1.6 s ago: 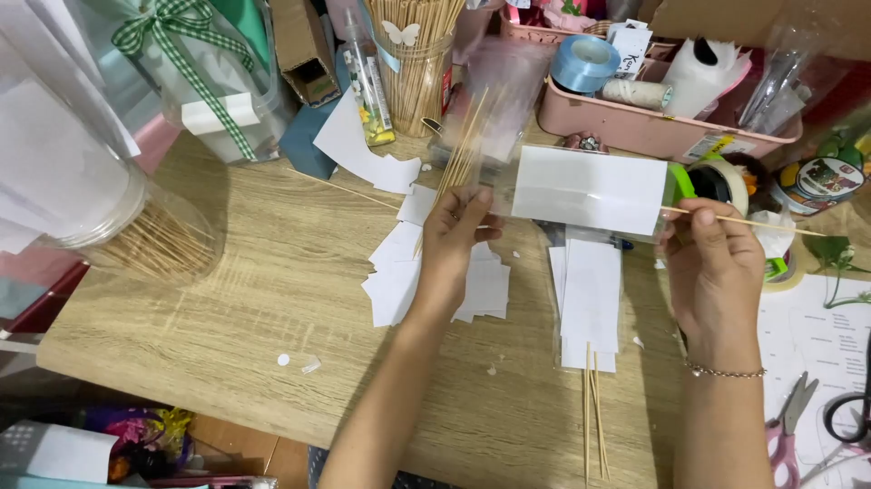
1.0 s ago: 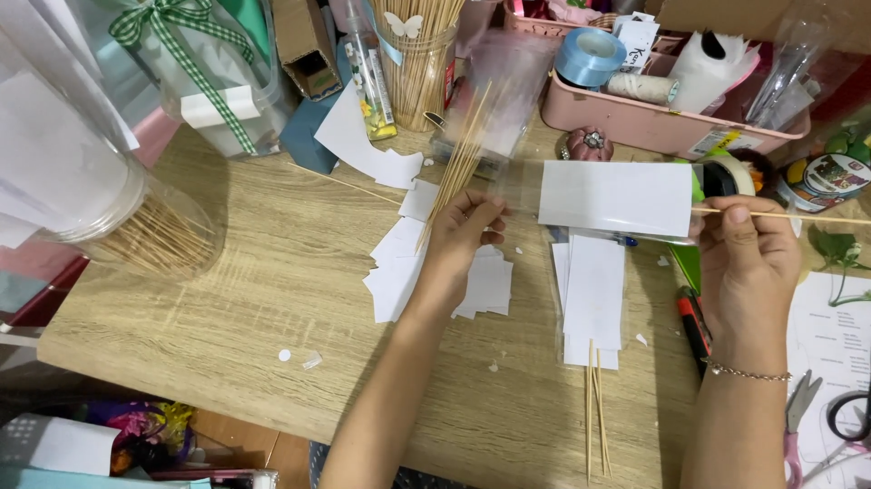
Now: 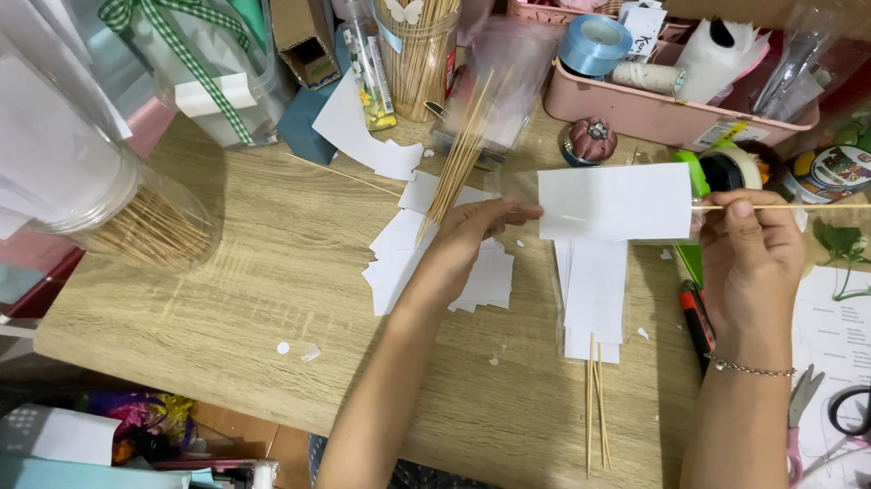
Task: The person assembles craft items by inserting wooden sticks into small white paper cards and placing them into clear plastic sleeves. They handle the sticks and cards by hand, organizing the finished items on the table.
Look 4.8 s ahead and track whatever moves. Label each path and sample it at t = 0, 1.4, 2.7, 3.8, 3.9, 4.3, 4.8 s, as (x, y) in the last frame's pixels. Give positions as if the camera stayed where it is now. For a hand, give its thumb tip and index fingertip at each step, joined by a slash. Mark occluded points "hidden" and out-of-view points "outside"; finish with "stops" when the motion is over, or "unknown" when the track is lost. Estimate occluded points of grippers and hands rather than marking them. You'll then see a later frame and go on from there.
white paper card: (615, 201) (517, 198) (497, 275) (513, 280) (484, 274) stops
clear plastic sleeve on a wooden stick: (670, 206) (699, 208) (718, 201) (712, 202) (705, 196) (636, 198) (589, 205)
left hand: (508, 198)/(539, 211) (456, 182)/(456, 161) (488, 235)/(483, 217) (521, 292)/(504, 250) (543, 287)/(528, 246) (586, 250)/(579, 213) (503, 193)/(511, 193)
right hand: (737, 204)/(723, 203) (804, 199)/(817, 188) (829, 208)/(847, 193) (822, 204)/(840, 193) (812, 197)/(822, 201) (698, 198)/(706, 205) (718, 198)/(711, 200)

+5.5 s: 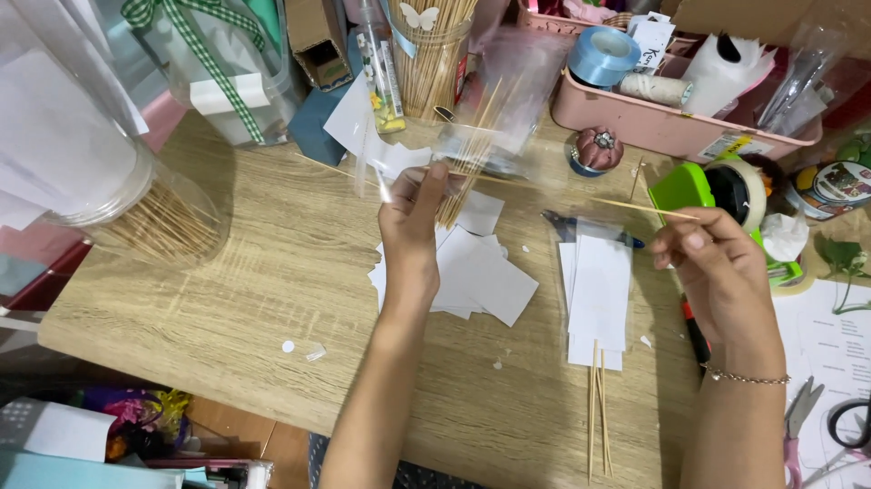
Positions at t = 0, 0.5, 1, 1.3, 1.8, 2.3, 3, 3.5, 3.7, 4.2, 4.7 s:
clear plastic sleeve on a wooden stick: (517, 186) (503, 183) (454, 193) (467, 160) (584, 146) (479, 135) (481, 136) (481, 135) hidden hidden hidden
white paper card: (602, 291) (602, 291) (602, 291) (602, 291) (602, 291) (602, 291) (602, 291) (602, 291) (602, 291) (607, 289) (620, 283)
left hand: (438, 168)/(445, 188) (443, 170)/(449, 185) (413, 164)/(420, 173) (441, 168)/(436, 157) (573, 250)/(568, 239) (449, 194)/(451, 196) (448, 190)/(443, 194) (451, 185)/(453, 188) (487, 195)/(488, 199) (544, 226)/(546, 226) (543, 228)/(548, 226)
right hand: (685, 236)/(673, 220) (684, 229)/(676, 241) (589, 297)/(570, 292) (579, 299)/(562, 294) (554, 290)/(547, 282) (566, 277)/(553, 262) (574, 271)/(561, 259) (634, 243)/(624, 235) (627, 247)/(629, 232) (624, 254)/(648, 223) (635, 247)/(644, 252)

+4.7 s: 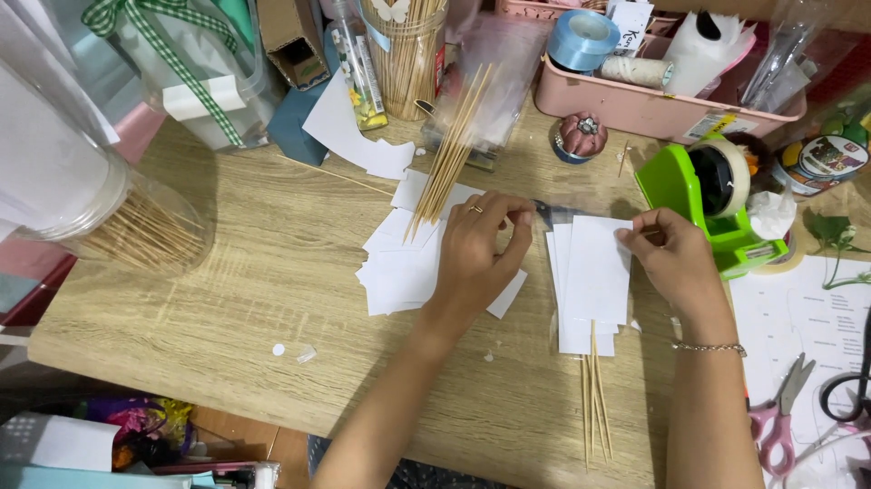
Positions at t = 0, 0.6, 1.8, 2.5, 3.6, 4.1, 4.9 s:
white paper card: (600, 270) (593, 287) (574, 195) (605, 206) (602, 209) (600, 211) (572, 210)
clear plastic sleeve on a wooden stick: (595, 311) (603, 326) (631, 197) (661, 204) (658, 208) (657, 210) (672, 207)
left hand: (525, 218)/(530, 215) (581, 276)/(580, 287) (484, 186)/(494, 179) (495, 196)/(490, 210) (495, 203)/(494, 228) (497, 204)/(520, 216) (489, 194)/(519, 207)
right hand: (622, 232)/(632, 237) (596, 237)/(607, 231) (736, 192)/(697, 198) (771, 190)/(735, 204) (766, 193)/(730, 210) (765, 193)/(729, 211) (784, 194)/(749, 207)

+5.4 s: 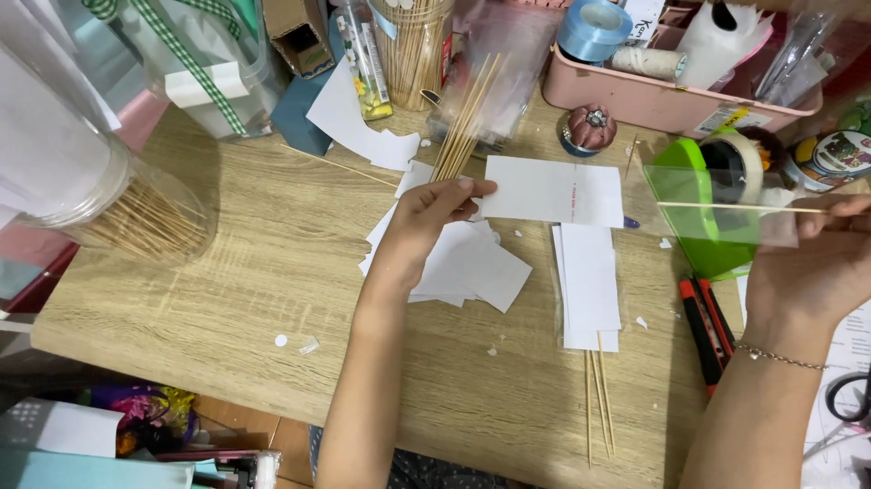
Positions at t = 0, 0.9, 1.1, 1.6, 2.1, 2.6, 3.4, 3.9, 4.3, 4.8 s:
white paper card: (551, 192) (456, 255) (455, 255) (460, 263) stops
clear plastic sleeve on a wooden stick: (721, 206) (740, 210) (741, 211) (723, 207) (605, 190) (526, 199) (464, 144) (483, 114) (477, 105) (467, 118)
left hand: (465, 183)/(491, 184) (443, 237)/(420, 271) (438, 237)/(420, 275) (460, 231)/(447, 271) (565, 245)/(578, 229) (551, 225)/(565, 232) (546, 221)/(545, 238) (454, 199)/(466, 187) (449, 193)/(455, 179) (428, 189)/(430, 196)
right hand: (870, 202)/(841, 222) (867, 220)/(844, 243) (867, 219)/(852, 236) (863, 214)/(840, 223) (621, 244)/(624, 211) (585, 269)/(558, 246) (569, 263)/(558, 253) (594, 240)/(582, 235) stops

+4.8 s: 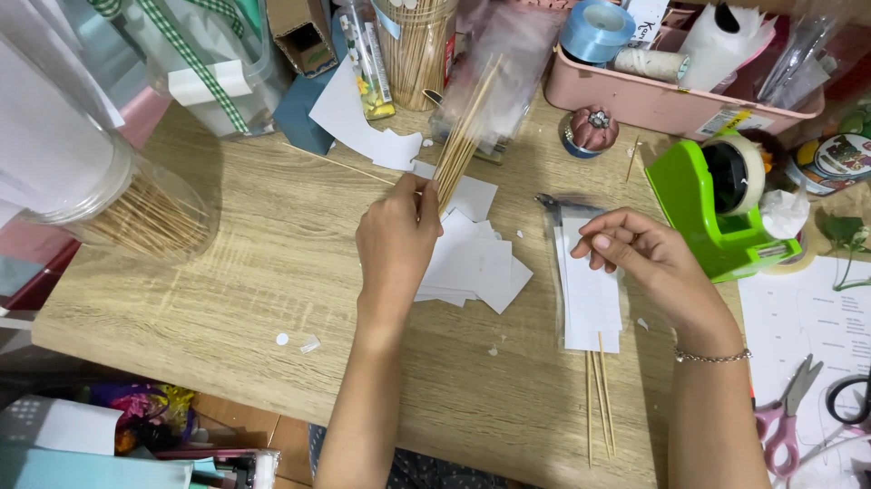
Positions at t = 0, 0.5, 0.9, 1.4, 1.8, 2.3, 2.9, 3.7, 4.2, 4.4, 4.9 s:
white paper card: (591, 284) (591, 284) (591, 284) (591, 284) (591, 284) (591, 284) (620, 275) (595, 286) (509, 186) (518, 191) (602, 185)
clear plastic sleeve on a wooden stick: (599, 321) (599, 321) (599, 321) (599, 321) (599, 321) (599, 321) (621, 316) (599, 329) (562, 193) (572, 197) (653, 191)
left hand: (429, 190)/(432, 197) (415, 195)/(415, 184) (416, 178)/(423, 172) (440, 173)/(451, 162) (443, 174)/(455, 157) (431, 170)/(439, 149) (416, 176)/(432, 151) (582, 273)/(583, 280) (500, 191)/(502, 187) (513, 196)/(519, 211) (479, 181)/(479, 189)
right hand: (595, 239)/(583, 237) (595, 241)/(583, 238) (593, 241)/(580, 237) (591, 241)/(580, 237) (594, 238)/(585, 235) (628, 234)/(628, 234) (625, 240)/(645, 209) (593, 243)/(603, 192) (601, 240)/(603, 191) (658, 211)/(638, 190) (769, 189)/(727, 199)

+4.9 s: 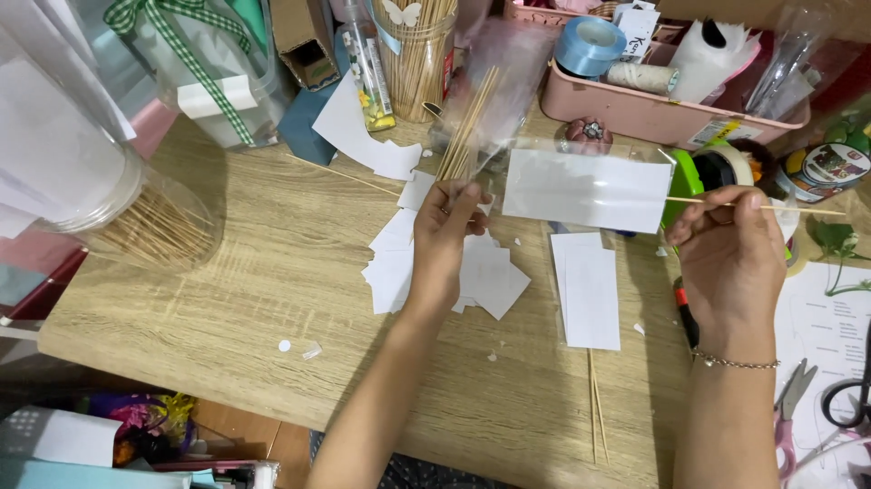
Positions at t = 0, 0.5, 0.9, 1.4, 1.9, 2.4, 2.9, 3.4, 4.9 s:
white paper card: (587, 190) (593, 202) (595, 204) (591, 207) (537, 177) (485, 263) (495, 271) stops
clear plastic sleeve on a wooden stick: (640, 197) (647, 203) (649, 206) (647, 208) (682, 192) (710, 166) (677, 170) (499, 193) (559, 118)
bunch of wooden sticks in clear sleeves: (461, 140) (461, 140) (461, 140) (461, 140) (461, 140) (461, 140) (461, 140) (461, 140) (443, 140)
left hand: (474, 188)/(475, 196) (480, 195)/(486, 205) (489, 199)/(509, 204) (489, 200)/(523, 201) (441, 184)/(470, 184) (464, 245)/(425, 281) (506, 238)/(495, 253) (528, 212)/(536, 209) (398, 193)/(395, 187)
right hand: (752, 195)/(713, 204) (757, 194)/(726, 211) (762, 194)/(730, 213) (763, 195)/(731, 213) (841, 201)/(812, 218) (847, 205)/(825, 216) (776, 197)/(744, 191) (561, 239)/(554, 217) (573, 235)/(566, 220)

